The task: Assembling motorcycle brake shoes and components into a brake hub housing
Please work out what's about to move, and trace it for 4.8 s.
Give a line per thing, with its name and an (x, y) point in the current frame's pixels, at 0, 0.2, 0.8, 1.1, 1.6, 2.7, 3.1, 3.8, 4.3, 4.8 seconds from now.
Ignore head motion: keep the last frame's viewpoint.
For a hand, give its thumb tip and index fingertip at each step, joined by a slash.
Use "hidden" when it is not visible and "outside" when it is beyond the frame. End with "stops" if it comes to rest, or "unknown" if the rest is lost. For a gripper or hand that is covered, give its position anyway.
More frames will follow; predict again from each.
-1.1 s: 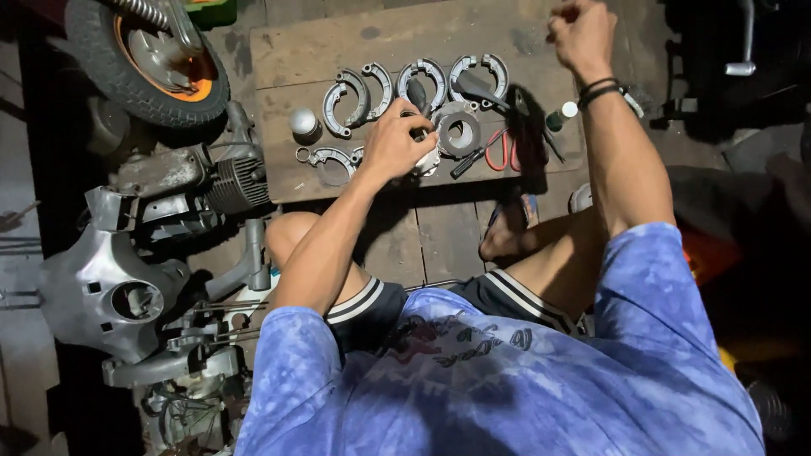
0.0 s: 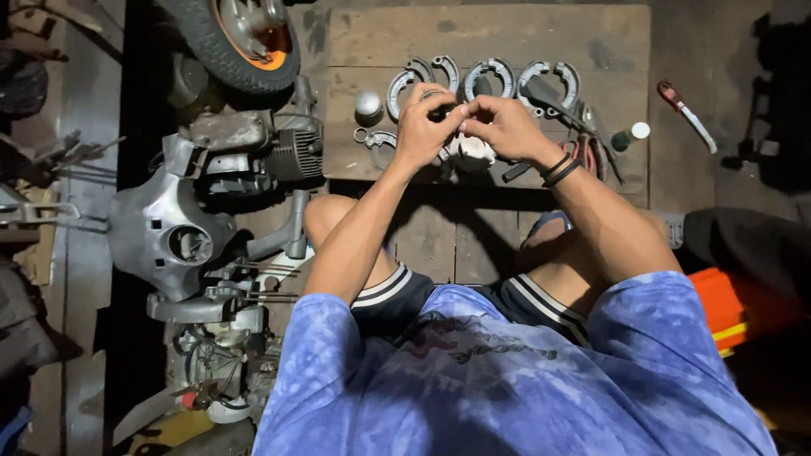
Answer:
silver metal piston with side hole: (440, 110) (431, 123) (431, 98) (440, 102) (439, 90) (465, 102) stops
thin metal hand tool: hidden (474, 125) (524, 61) (487, 111) (470, 101) (506, 83) (508, 87) (511, 98) (519, 74) (502, 86)
left hand: (463, 107)/(456, 99) (426, 88)/(422, 79) (426, 78)/(441, 79) (437, 81)/(441, 78) (438, 71)/(425, 69) (468, 126)/(459, 79) (469, 130)/(463, 84) (477, 134)/(473, 85) (479, 131)/(470, 88) (476, 132)/(465, 91)
right hand: (462, 124)/(464, 121) (473, 106)/(475, 112) (539, 72)/(538, 73) (497, 106)/(494, 107) (490, 98)/(491, 99) (531, 65)/(520, 72) (524, 73)/(517, 82) (524, 73)/(517, 83) (532, 59)/(528, 68) (514, 71)/(508, 80)

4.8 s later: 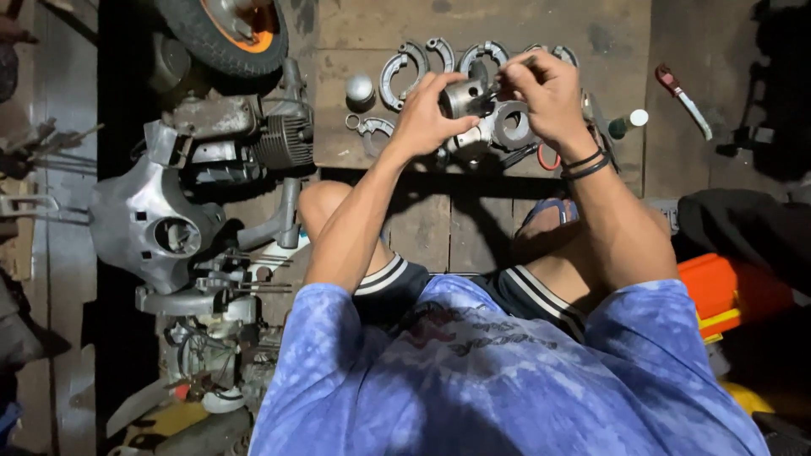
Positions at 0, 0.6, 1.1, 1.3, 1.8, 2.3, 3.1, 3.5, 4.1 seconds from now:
thin metal hand tool: (503, 76) (494, 87) (503, 75) (506, 64) (518, 56) (527, 65) (464, 122) stops
left hand: (475, 124)/(464, 81) (471, 130)/(472, 81) (476, 127)/(473, 76) (476, 124)/(472, 74) (477, 119)/(468, 70) (468, 113)/(460, 60) (467, 100)/(455, 64) (473, 100)/(460, 66) (461, 97)/(457, 67)
right hand: (515, 61)/(509, 70) (502, 75)/(494, 78) (512, 60)/(505, 71) (516, 50)/(511, 59) (538, 39)/(534, 46) (557, 47)/(549, 48) (466, 132)/(474, 126) (470, 115)/(473, 114) (471, 116)/(479, 117)

